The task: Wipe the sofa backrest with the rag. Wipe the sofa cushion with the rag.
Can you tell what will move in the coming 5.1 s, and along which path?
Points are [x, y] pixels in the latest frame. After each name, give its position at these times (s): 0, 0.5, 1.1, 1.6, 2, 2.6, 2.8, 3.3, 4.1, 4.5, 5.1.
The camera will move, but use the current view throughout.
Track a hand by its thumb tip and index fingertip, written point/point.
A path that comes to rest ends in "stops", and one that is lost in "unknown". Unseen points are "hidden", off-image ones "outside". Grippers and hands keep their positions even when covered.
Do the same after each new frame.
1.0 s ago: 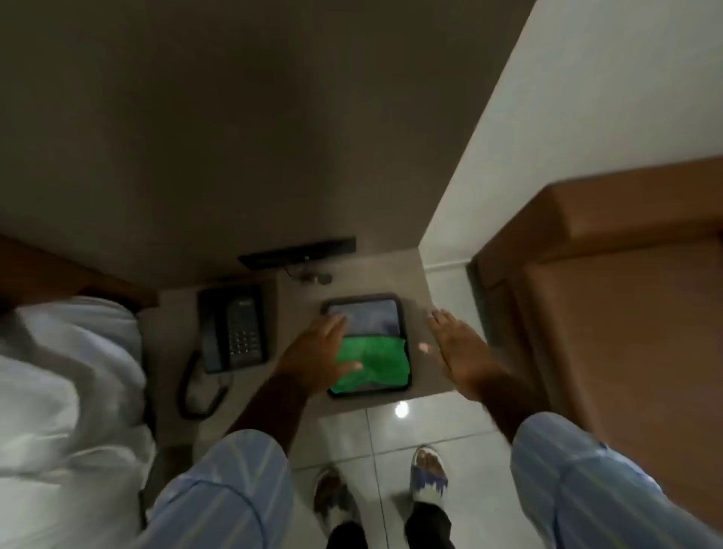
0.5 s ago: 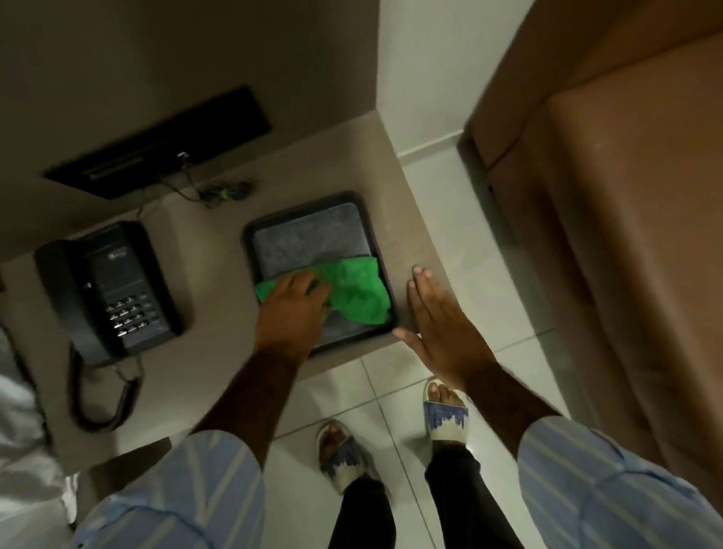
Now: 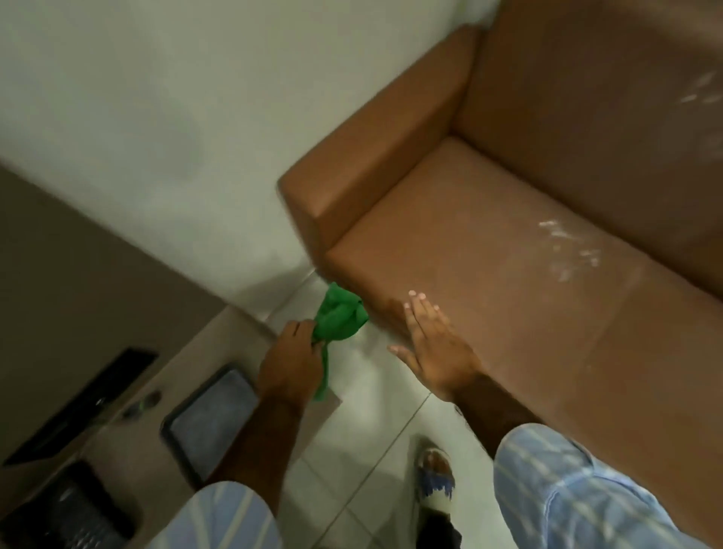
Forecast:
green rag: [336, 321] [641, 174] [659, 53] [674, 110] [721, 85] [689, 167] [663, 177] [555, 222] [569, 286] [582, 247] [598, 246]
left hand: [319, 339]/[314, 332] [628, 187]/[620, 172] [665, 71]/[645, 58] [660, 119]/[668, 102] [706, 97]/outside [698, 174]/[716, 176] [662, 186]/[679, 181] [566, 228]/[561, 219] [566, 293]/[580, 290] [583, 259]/[590, 249] [598, 258]/[610, 253]
right hand: [390, 343]/[409, 299] [719, 198]/outside outside outside outside outside outside [617, 326]/[643, 316] stops

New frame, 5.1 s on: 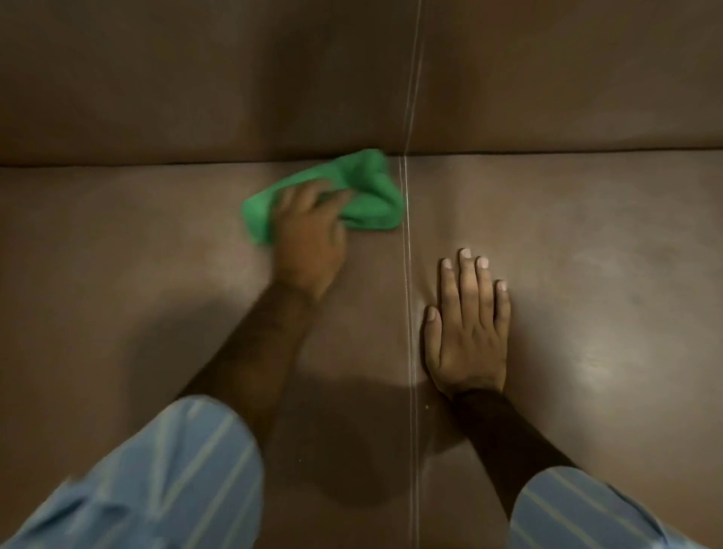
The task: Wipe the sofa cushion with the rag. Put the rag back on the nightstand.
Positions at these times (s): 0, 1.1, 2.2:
green rag: [328, 198] [299, 474] outside
left hand: [337, 225]/[351, 198] [297, 506]/[312, 468] outside
right hand: [438, 308]/[458, 259] [406, 375]/[433, 329] outside

